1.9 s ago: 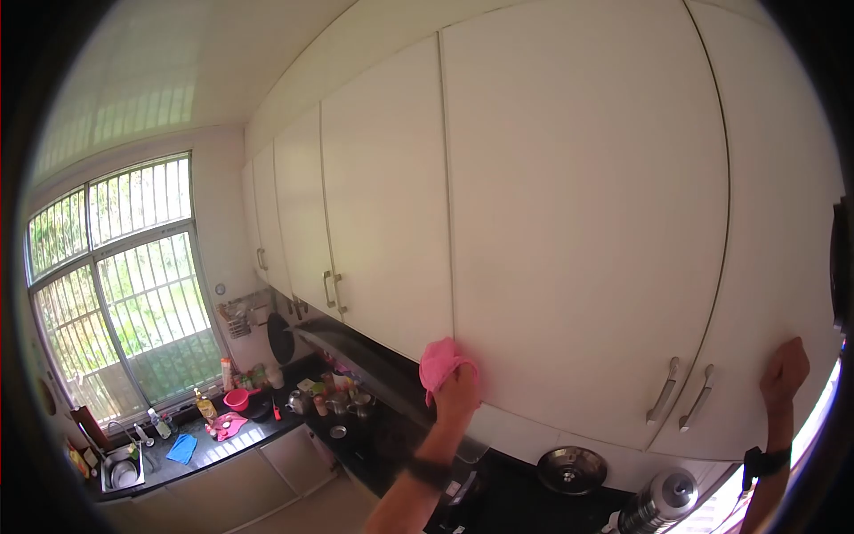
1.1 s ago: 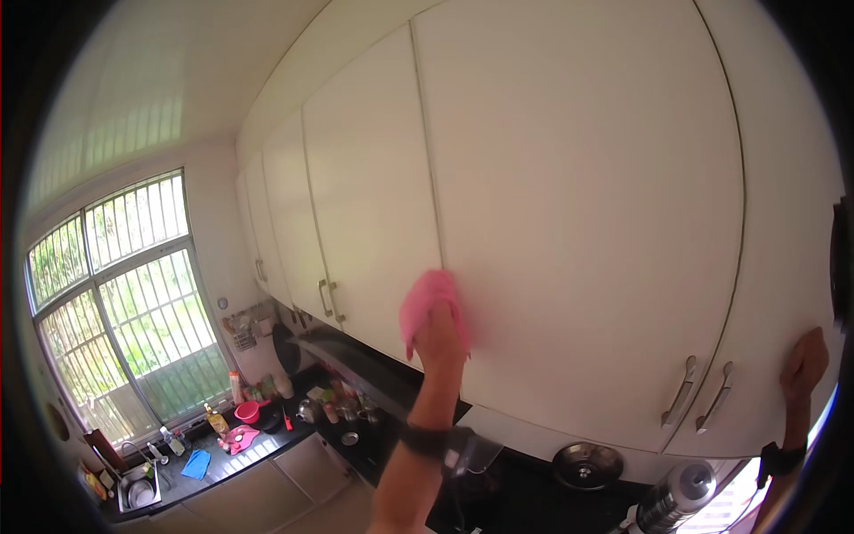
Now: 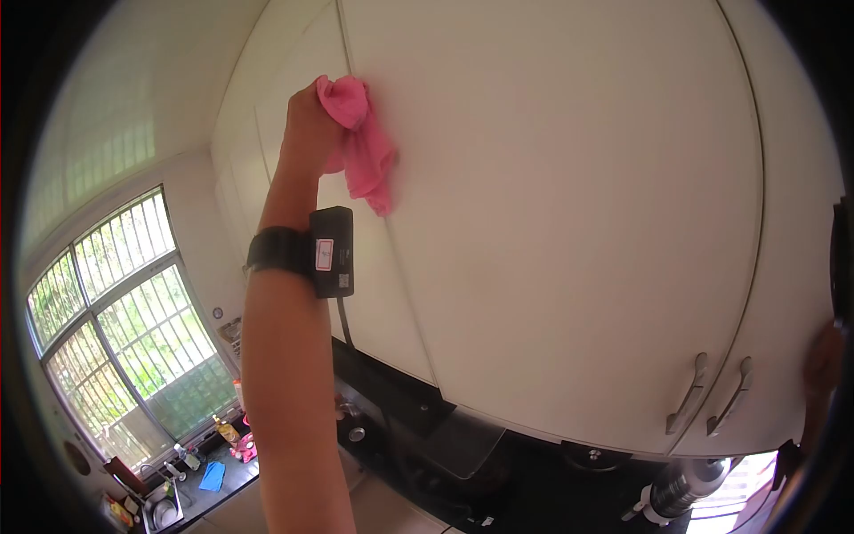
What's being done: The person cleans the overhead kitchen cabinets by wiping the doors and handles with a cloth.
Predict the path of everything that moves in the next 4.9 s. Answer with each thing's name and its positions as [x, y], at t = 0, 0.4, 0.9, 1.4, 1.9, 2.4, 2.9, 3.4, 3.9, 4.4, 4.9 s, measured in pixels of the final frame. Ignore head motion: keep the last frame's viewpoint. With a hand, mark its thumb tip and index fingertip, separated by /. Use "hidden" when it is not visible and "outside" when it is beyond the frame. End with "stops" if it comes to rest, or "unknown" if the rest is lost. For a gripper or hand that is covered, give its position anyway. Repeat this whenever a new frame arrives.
pink cloth: [359, 138] [369, 187] [410, 339] [440, 409] [436, 282] outside hidden [699, 236] [666, 306] [638, 337] [458, 10]
left hand: [348, 104]/[342, 94] [361, 148]/[357, 143] [415, 312]/[410, 317] [442, 392]/[435, 388] [469, 299]/[460, 274] outside unknown

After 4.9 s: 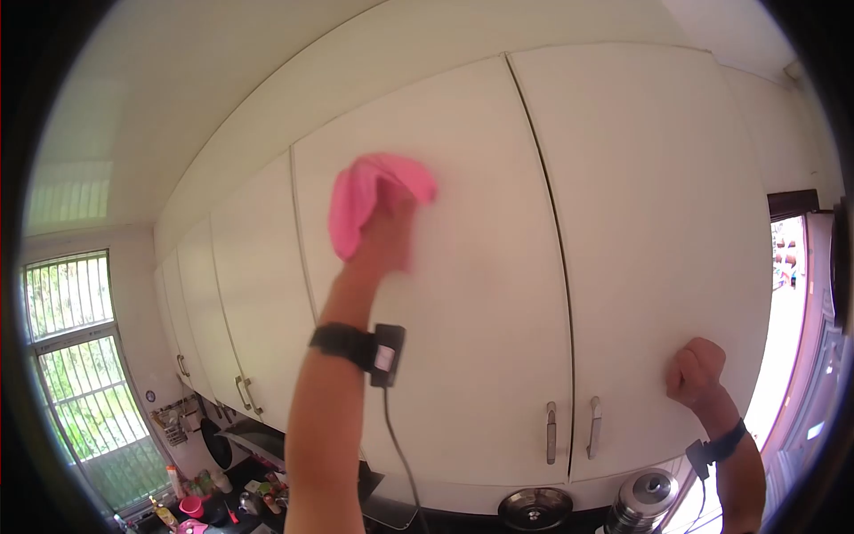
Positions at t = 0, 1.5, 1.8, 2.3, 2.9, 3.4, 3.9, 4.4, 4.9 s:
pink cloth: [374, 191] [453, 95] [315, 154] [306, 156] [386, 103] [308, 155] [335, 140] [495, 75] [515, 130]
left hand: [407, 198]/[388, 185] [485, 101]/[477, 104] [352, 143]/[342, 134] [337, 144]/[322, 140] [426, 106]/[415, 102] [337, 146]/[330, 137] [374, 128]/[367, 128] [542, 90]/[525, 94] [546, 145]/[532, 144]

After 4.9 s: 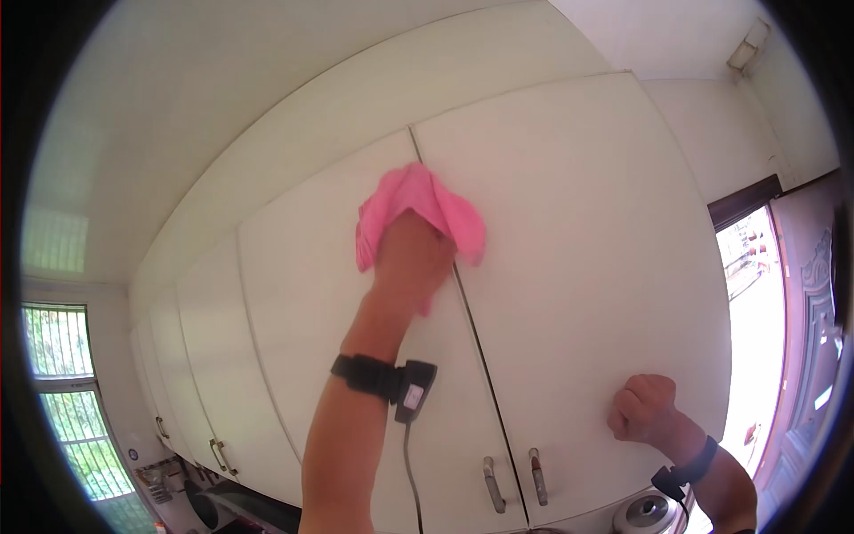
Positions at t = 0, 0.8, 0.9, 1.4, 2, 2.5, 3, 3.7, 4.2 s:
pink cloth: [416, 208] [420, 191] [431, 237] [414, 176] [437, 244] [426, 168] [423, 200] [453, 385] [492, 398]
left hand: [446, 219]/[436, 219] [457, 205]/[446, 203] [465, 244]/[453, 234] [448, 187]/[435, 159] [468, 253]/[454, 249] [461, 180]/[448, 178] [437, 222]/[432, 210] [482, 400]/[491, 369] [524, 401]/[524, 373]
right hand: [625, 402]/[633, 410] [626, 401]/[633, 408] [627, 401]/[633, 408] [625, 400]/[632, 407] [625, 399]/[633, 407] [627, 399]/[634, 406] [624, 399]/[632, 406] [624, 396]/[630, 403] [576, 415]/[580, 406]

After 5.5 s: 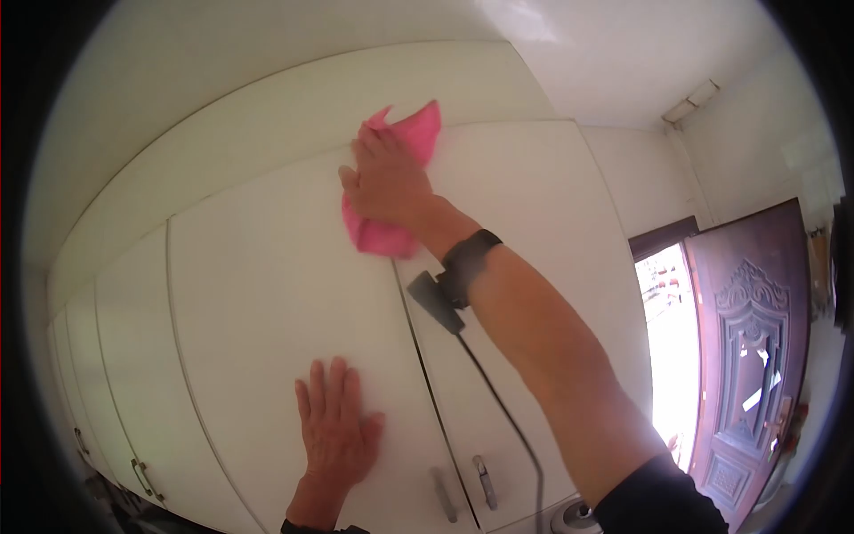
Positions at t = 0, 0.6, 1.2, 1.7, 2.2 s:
pink cloth: [392, 174] [502, 150] [474, 347] [427, 321] [358, 518]
left hand: [381, 416]/[351, 374] [450, 405]/[410, 351] [437, 440]/[403, 391] outside/[378, 513] outside
right hand: [355, 171]/[361, 145] [466, 143]/[479, 115] [459, 374]/[436, 345] [407, 353]/[382, 315] [364, 527]/[348, 521]

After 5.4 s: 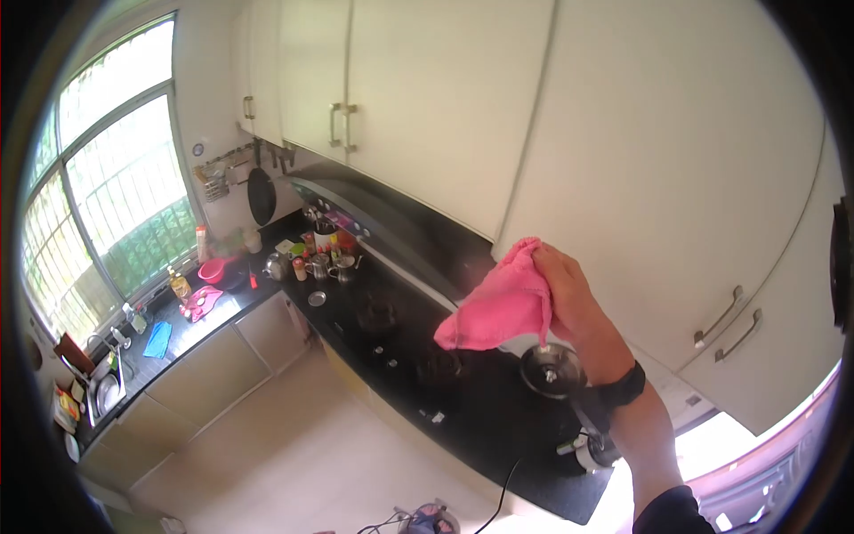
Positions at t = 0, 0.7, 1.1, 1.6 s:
pink cloth: hidden [472, 459] outside outside

